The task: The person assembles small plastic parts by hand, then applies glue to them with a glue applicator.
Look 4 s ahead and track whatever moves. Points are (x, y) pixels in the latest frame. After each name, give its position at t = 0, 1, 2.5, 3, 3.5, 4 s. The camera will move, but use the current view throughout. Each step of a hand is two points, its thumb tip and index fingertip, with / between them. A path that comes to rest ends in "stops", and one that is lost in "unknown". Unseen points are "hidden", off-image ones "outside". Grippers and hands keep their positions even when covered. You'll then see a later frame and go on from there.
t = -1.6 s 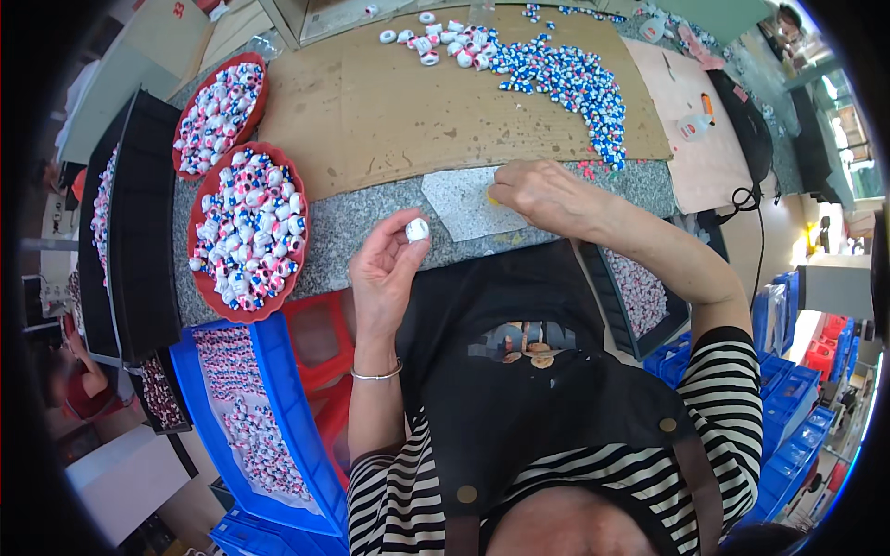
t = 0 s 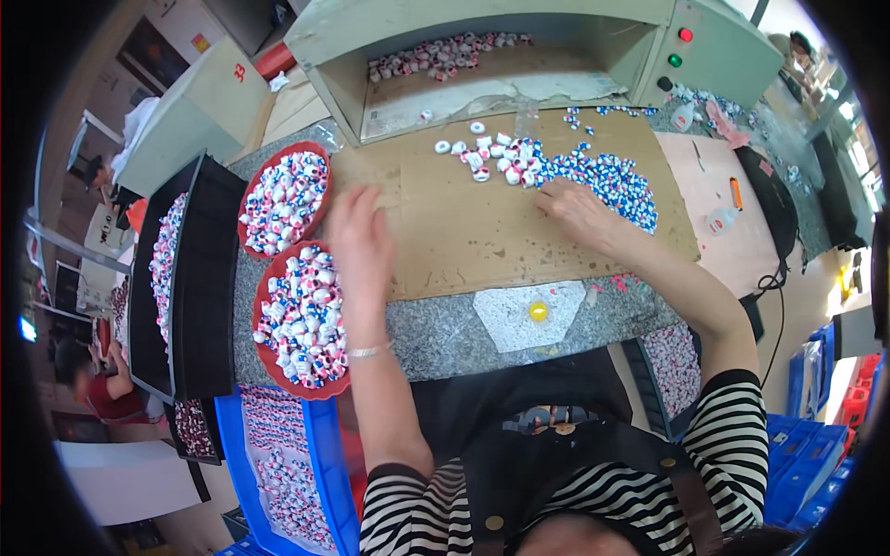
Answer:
white and pink toy head: (481, 175) (481, 175) (481, 175) (475, 174) (499, 306) (480, 334)
small blue and white toy body: hidden hidden (552, 202) (577, 240) (567, 269) (556, 299)
left hand: (372, 218)/(368, 187) (473, 356)/(469, 331) (321, 312)/(308, 290) (474, 177)/(468, 165) (489, 313)/(491, 283) (481, 343)/(481, 313)
right hand: (557, 215)/(541, 203) (561, 313)/(549, 302) (554, 211)/(547, 200) (581, 239)/(575, 233) (595, 267)/(591, 258) (569, 302)/(562, 292)

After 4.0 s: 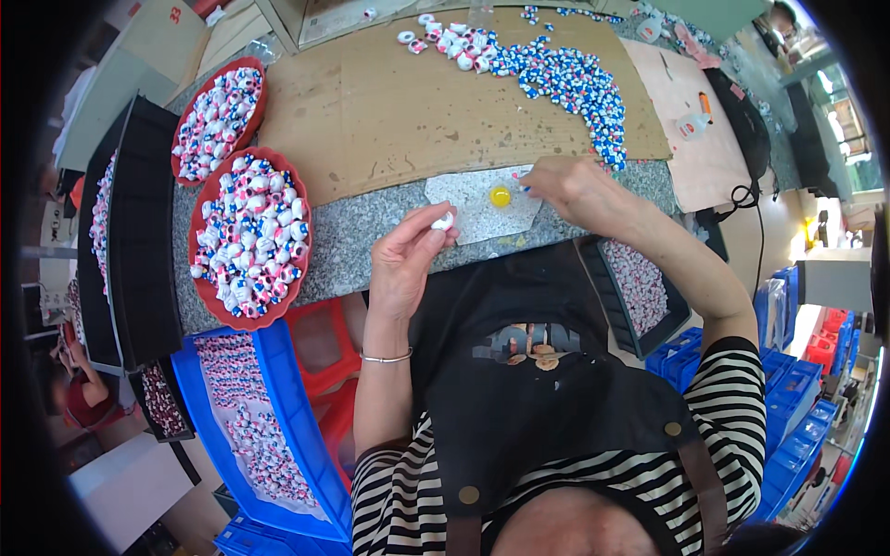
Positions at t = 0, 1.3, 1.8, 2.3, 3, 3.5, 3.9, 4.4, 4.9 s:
white and pink toy head: (442, 221) (479, 230) hidden hidden hidden hidden hidden hidden hidden
white and pink toy head: (417, 46) (417, 46) (417, 46) (417, 54) (421, 238) (488, 217) (499, 231) hidden hidden
small blue and white toy body: (526, 188) (486, 229) hidden hidden hidden hidden hidden hidden hidden
small blue and white toy body: hidden hidden hidden hidden hidden (507, 203) (509, 228) hidden hidden
left hand: (443, 235)/(442, 201) (473, 237)/(488, 220) (347, 119)/(345, 95) (423, 62)/(422, 47) (417, 246)/(415, 217) (487, 230)/(479, 205) (491, 235)/(510, 217) (250, 195)/(228, 161) (407, 45)/(411, 31)
right hand: (540, 191)/(532, 179) (495, 232)/(490, 227) (538, 111)/(534, 103) (569, 148)/(561, 138) (523, 202)/(504, 191) (518, 208)/(508, 198) (516, 233)/(504, 220) (527, 95)/(520, 86) (570, 155)/(559, 144)

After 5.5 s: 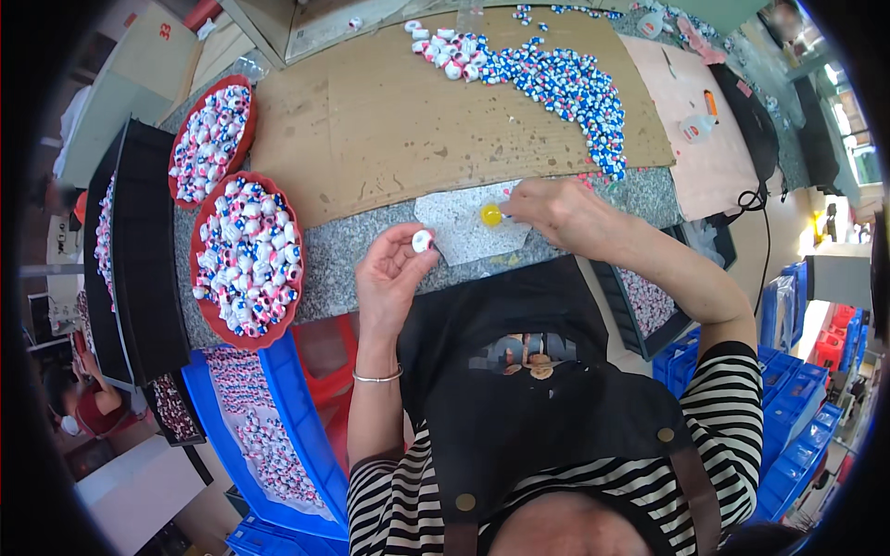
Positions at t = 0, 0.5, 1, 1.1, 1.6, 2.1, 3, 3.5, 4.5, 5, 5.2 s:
white and pink toy head: (421, 240) (453, 241) (493, 251) (481, 255) hidden hidden hidden hidden hidden hidden hidden
white and pink toy head: hidden hidden hidden hidden hidden hidden hidden hidden (447, 212) (428, 255) (437, 249)
small blue and white toy body: (506, 213) (495, 211) (502, 246) (490, 251) hidden hidden hidden hidden hidden hidden hidden
left hand: (432, 252)/(422, 218) (462, 252)/(450, 231) (488, 258)/(502, 234) (477, 257)/(492, 237) (259, 198)/(237, 165) (428, 47)/(430, 38) (461, 72)/(452, 51) (481, 103)/(480, 98) (444, 223)/(443, 191) (429, 270)/(424, 238) (447, 266)/(433, 230)
right hand: (527, 219)/(511, 207) (515, 220)/(503, 209) (511, 250)/(503, 244) (498, 255)/(492, 248) (487, 51)/(482, 43) (441, 61)/(436, 61) (503, 25)/(525, 15) (533, 87)/(533, 82) (554, 161)/(554, 158) (526, 220)/(508, 208) (521, 221)/(498, 212)

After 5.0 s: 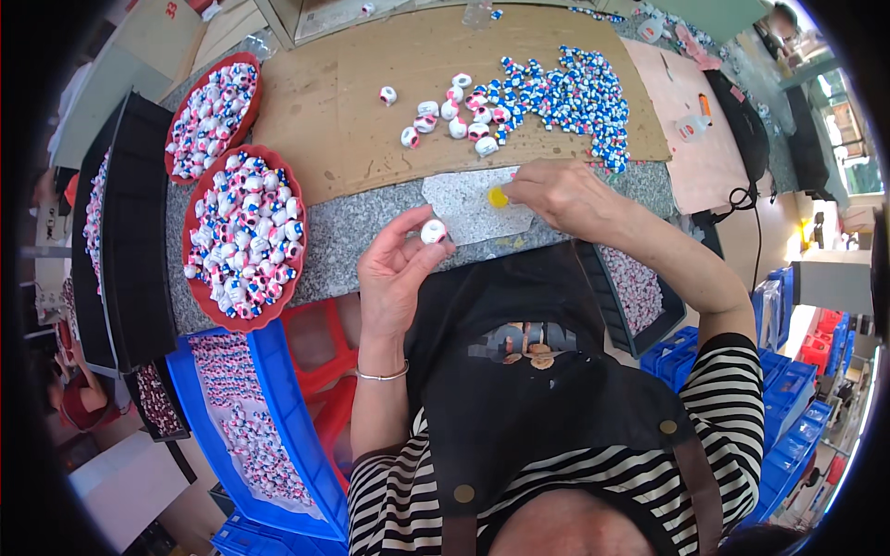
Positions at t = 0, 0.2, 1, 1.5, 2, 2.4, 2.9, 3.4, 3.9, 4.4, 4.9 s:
white and pink toy head: (434, 232) (443, 227) (492, 231) hidden hidden hidden hidden hidden hidden hidden hidden
white and pink toy head: (410, 138) (410, 138) (410, 138) (410, 138) (414, 144) (461, 223) (451, 225) (481, 217) (485, 237) hidden hidden
small blue and white toy body: hidden hidden hidden (542, 121) (554, 151) (541, 163) (523, 180) (503, 198) (488, 236) hidden hidden
left hand: (434, 247)/(431, 215) (452, 244)/(440, 208) (490, 238)/(505, 217) (257, 209)/(239, 183) (421, 156)/(415, 136) (461, 237)/(457, 209) (460, 236)/(450, 211) (483, 233)/(476, 205) (476, 241)/(491, 226) (348, 169)/(345, 148) (403, 108)/(398, 94)
right hand: (529, 203)/(513, 191) (525, 204)/(502, 195) (511, 232)/(502, 220) (548, 130)/(551, 124) (555, 159)/(551, 147) (553, 161)/(552, 151) (525, 203)/(508, 193) (514, 205)/(506, 198) (499, 237)/(487, 229) (526, 130)/(514, 118) (563, 148)/(560, 142)

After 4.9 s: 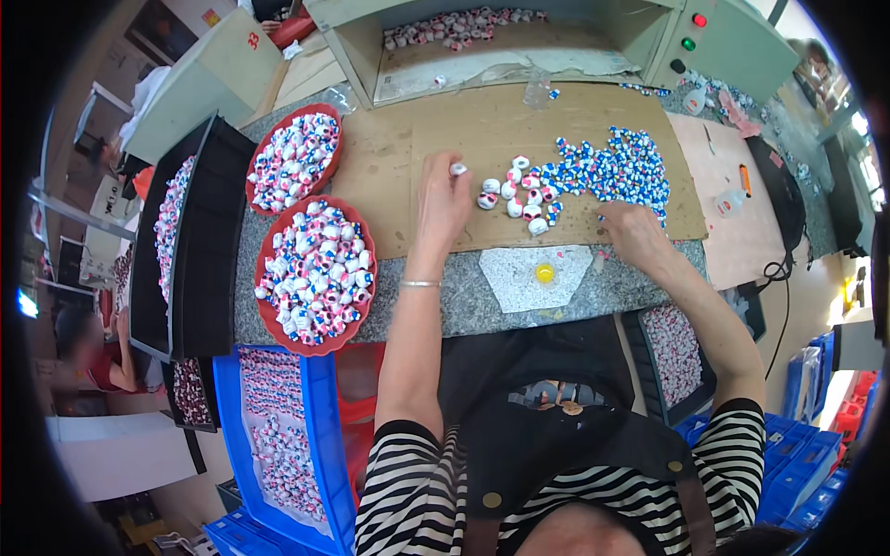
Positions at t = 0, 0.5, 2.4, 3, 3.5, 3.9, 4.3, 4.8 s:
white and pink toy head: (458, 168) (475, 299) hidden hidden hidden hidden hidden hidden
white and pink toy head: (488, 200) (488, 200) (488, 200) (487, 257) (491, 290) (502, 282) (536, 284) (515, 304)
small blue and white toy body: hidden hidden hidden hidden hidden (544, 266) (546, 275) (523, 302)
left hand: (467, 178)/(463, 165) (473, 308)/(477, 283) (416, 226)/(412, 202) (490, 266)/(490, 244) (494, 300)/(494, 271) (509, 293)/(505, 266) (536, 294)/(533, 269) (512, 304)/(530, 291)
right hand: (607, 223)/(604, 217) (567, 267)/(555, 257) (560, 212)/(553, 199) (597, 220)/(593, 212) (563, 276)/(550, 264) (560, 274)/(551, 264) (553, 279)/(546, 275) (532, 307)/(527, 298)

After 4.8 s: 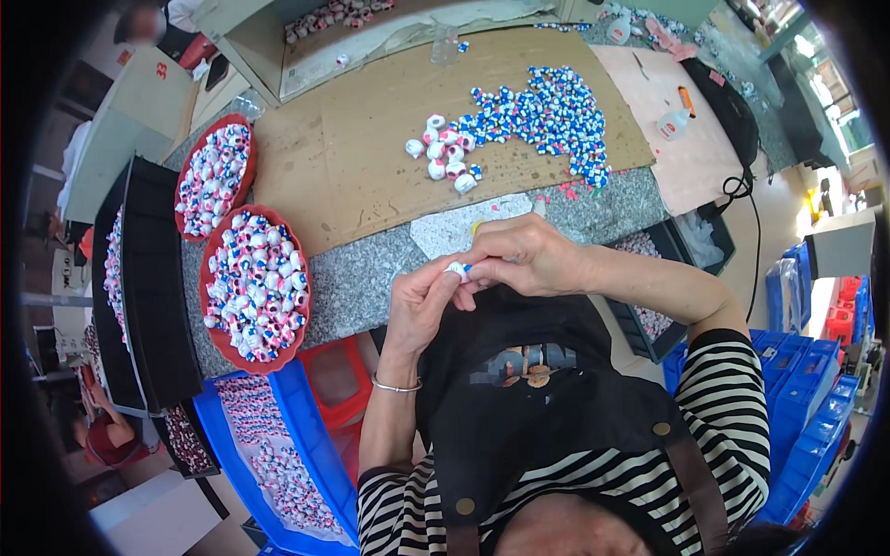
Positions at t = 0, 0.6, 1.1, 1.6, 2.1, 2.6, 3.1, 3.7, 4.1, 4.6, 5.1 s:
white and pink toy head: (464, 182) (464, 182) (447, 217) (440, 256) (486, 253) (330, 248) hidden hidden hidden hidden hidden
white and pink toy head: hidden hidden (440, 166) (440, 166) (440, 166) (440, 166) (440, 166) (418, 203) (418, 261) (464, 244) (483, 261)
small blue and white toy body: (476, 171) (488, 168) (530, 173) (516, 204) (497, 243) (334, 235) hidden hidden hidden hidden hidden
small blue and white toy body: hidden hidden hidden hidden hidden hidden hidden (536, 161) (517, 185) (489, 221) (495, 255)
left hand: (457, 273)/(473, 255) (449, 201)/(440, 187) (455, 226)/(450, 207) (451, 269)/(437, 245) (484, 262)/(486, 235) (340, 256)/(333, 236) (428, 176)/(419, 165) (425, 213)/(418, 194) (424, 276)/(413, 244) (468, 258)/(457, 234) (482, 263)/(488, 241)
right hand: (476, 272)/(469, 264) (498, 176)/(487, 167) (536, 182)/(533, 171) (513, 235)/(491, 225) (504, 248)/(497, 242) (492, 175)/(487, 167) (501, 136)/(499, 131) (541, 168)/(539, 162) (511, 233)/(490, 223) (504, 230)/(496, 221) (502, 261)/(494, 250)

